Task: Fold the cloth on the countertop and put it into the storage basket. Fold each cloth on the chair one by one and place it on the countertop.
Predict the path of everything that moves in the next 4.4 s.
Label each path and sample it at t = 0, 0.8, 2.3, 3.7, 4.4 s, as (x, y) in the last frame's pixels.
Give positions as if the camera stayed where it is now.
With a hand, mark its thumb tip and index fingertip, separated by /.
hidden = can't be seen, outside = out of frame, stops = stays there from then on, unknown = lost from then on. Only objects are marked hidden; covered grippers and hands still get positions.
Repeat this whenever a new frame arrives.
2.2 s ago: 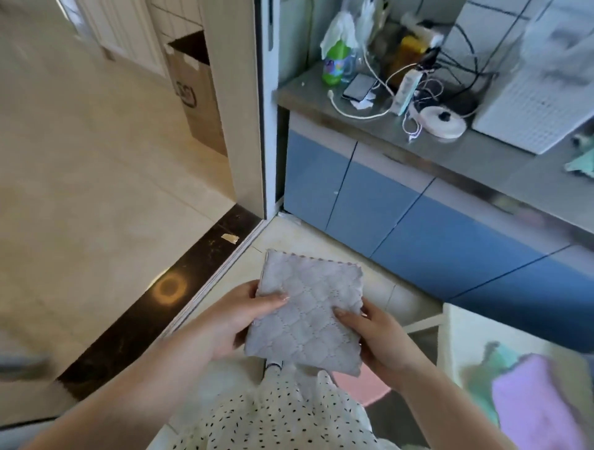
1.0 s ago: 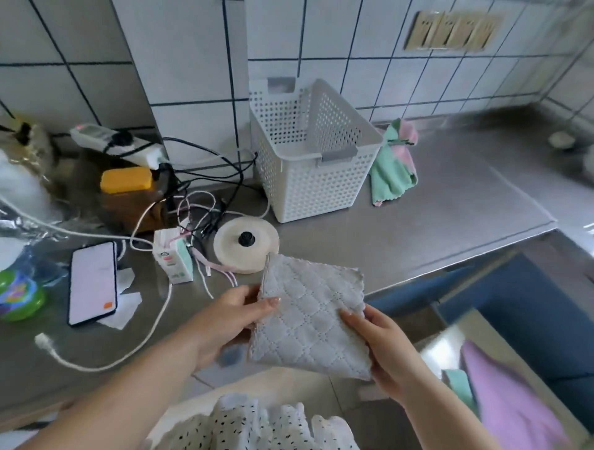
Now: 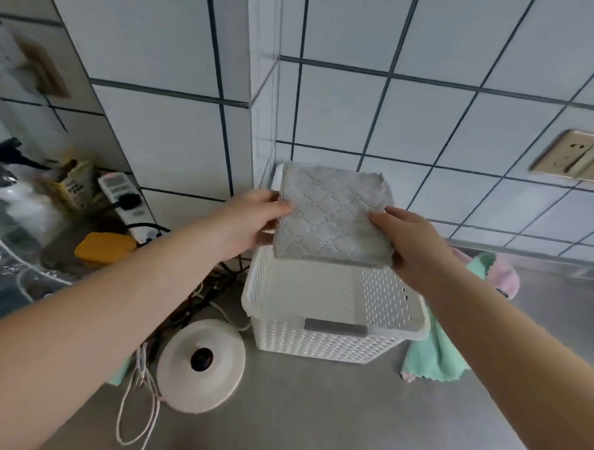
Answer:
grey quilted cloth: (332, 215) (316, 252) (312, 254) (262, 294) hidden
left hand: (297, 209)/(302, 206) (294, 243)/(281, 236) (305, 244)/(294, 232) outside outside
right hand: (366, 214)/(362, 210) (333, 254)/(330, 253) (319, 248)/(329, 232) outside unknown

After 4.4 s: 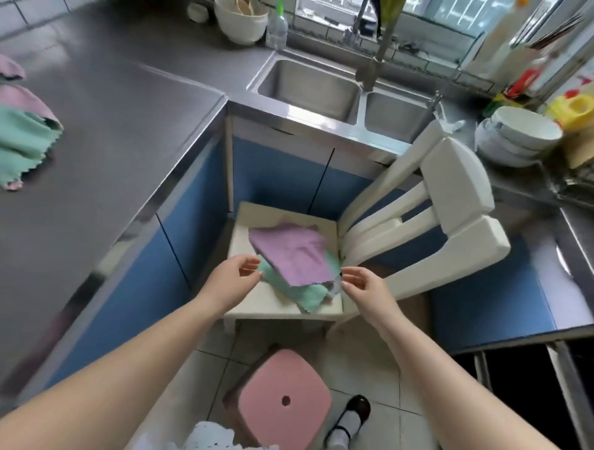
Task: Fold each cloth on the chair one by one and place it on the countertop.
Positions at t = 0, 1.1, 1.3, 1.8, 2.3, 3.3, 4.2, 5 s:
purple and grey cloth: (292, 253) (293, 249) (293, 237) (296, 222) (282, 201) (270, 309) (263, 301) (258, 295)
left hand: (261, 270)/(261, 259) (298, 280)/(293, 257) (300, 265)/(293, 243) (287, 234)/(291, 231) (249, 181)/(254, 179) (233, 314)/(236, 313) (223, 286)/(218, 281) (269, 319)/(271, 307)
right hand: (341, 282)/(340, 271) (306, 284)/(306, 262) (307, 269)/(307, 248) (316, 227)/(313, 226) (326, 176)/(325, 178) (309, 302)/(310, 304) (301, 280)/(303, 273) (274, 297)/(271, 286)

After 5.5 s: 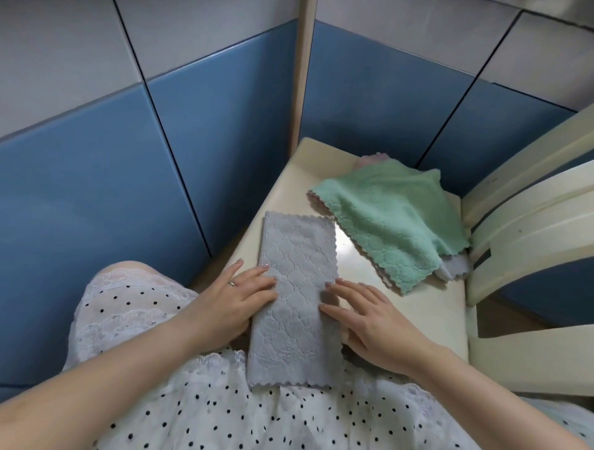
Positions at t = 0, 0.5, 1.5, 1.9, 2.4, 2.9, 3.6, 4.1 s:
purple and grey cloth: (297, 299) (297, 297) (300, 257) (293, 252) (298, 258) (289, 263) outside outside
left hand: (251, 310)/(272, 295) (265, 309)/(283, 295) (276, 265)/(275, 242) (291, 250)/(292, 224) (282, 256)/(271, 222) (255, 269)/(257, 250) unknown
right hand: (346, 337)/(323, 306) (335, 325)/(323, 314) (333, 243)/(330, 249) (294, 254)/(292, 231) (312, 252)/(326, 224) (316, 258)/(310, 240) outside outside

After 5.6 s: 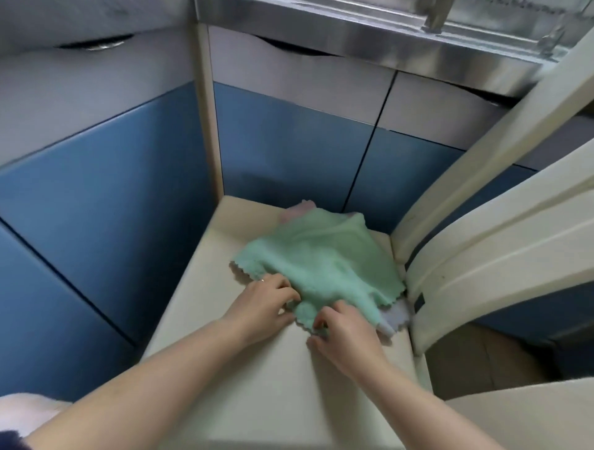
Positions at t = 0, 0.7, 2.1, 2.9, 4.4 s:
green and pink cloth: (320, 263) (341, 245) (231, 402) (241, 366) (229, 366)
left hand: (291, 317)/(295, 302) (274, 224)/(284, 229) (136, 413)/(138, 422) (158, 334)/(149, 310) outside/(250, 411)
right hand: (309, 334)/(316, 323) (390, 233)/(370, 228) (324, 382)/(337, 403) (301, 308)/(306, 309) (254, 353)/(241, 335)

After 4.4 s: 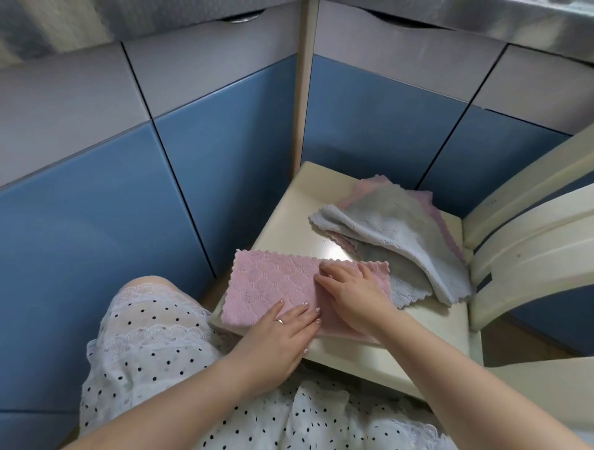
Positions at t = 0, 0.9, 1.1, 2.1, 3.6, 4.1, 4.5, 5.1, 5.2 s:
green and pink cloth: (302, 292) (299, 321) (296, 322) (308, 272) (300, 269) (303, 272) (303, 278) (198, 172) (109, 95)
left hand: (304, 352)/(314, 331) (262, 337)/(291, 317) (261, 336)/(291, 317) (271, 274)/(273, 282) (298, 271)/(299, 247) (295, 270)/(284, 237) (278, 275)/(276, 252) (156, 176)/(152, 132) (68, 117)/(47, 49)
right hand: (324, 286)/(313, 273) (353, 373)/(323, 335) (339, 370)/(323, 346) (344, 265)/(348, 281) (296, 269)/(294, 245) (301, 270)/(322, 240) (333, 273)/(334, 259) (270, 160)/(244, 153) (218, 91)/(181, 76)

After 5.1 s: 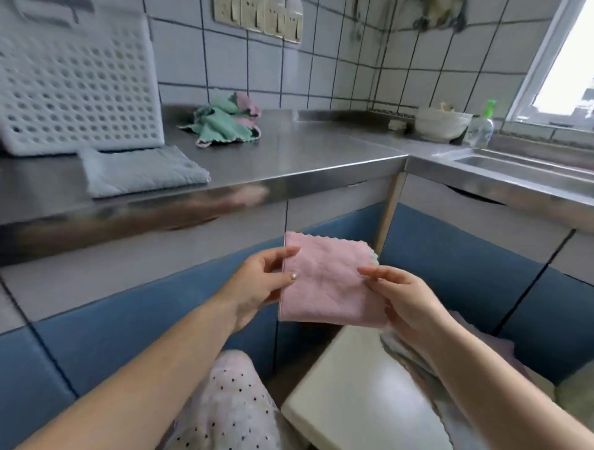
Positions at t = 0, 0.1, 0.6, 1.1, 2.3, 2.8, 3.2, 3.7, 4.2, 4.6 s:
green and pink cloth: (329, 281) (312, 241) (135, 110) (138, 151) (136, 151) hidden hidden hidden hidden hidden
grey and mauve cloth: (441, 385) (441, 385) (441, 385) (441, 385) (441, 385) (441, 385) (485, 350) (525, 337) (545, 257) (494, 290)
left hand: (296, 275)/(302, 250) (275, 240)/(279, 211) (96, 120)/(104, 98) (100, 157)/(108, 144) (311, 198)/(317, 190) (413, 356)/(419, 354) (429, 394)/(436, 389) (435, 332)/(447, 334) (449, 207)/(444, 211) (376, 249)/(388, 247)
right hand: (368, 279)/(354, 273) (350, 237)/(337, 230) (186, 106)/(178, 98) (179, 153)/(172, 152) (349, 195)/(349, 179) (483, 386)/(474, 382) (445, 431)/(456, 437) (541, 357)/(529, 345) outside (549, 308)/(543, 309)

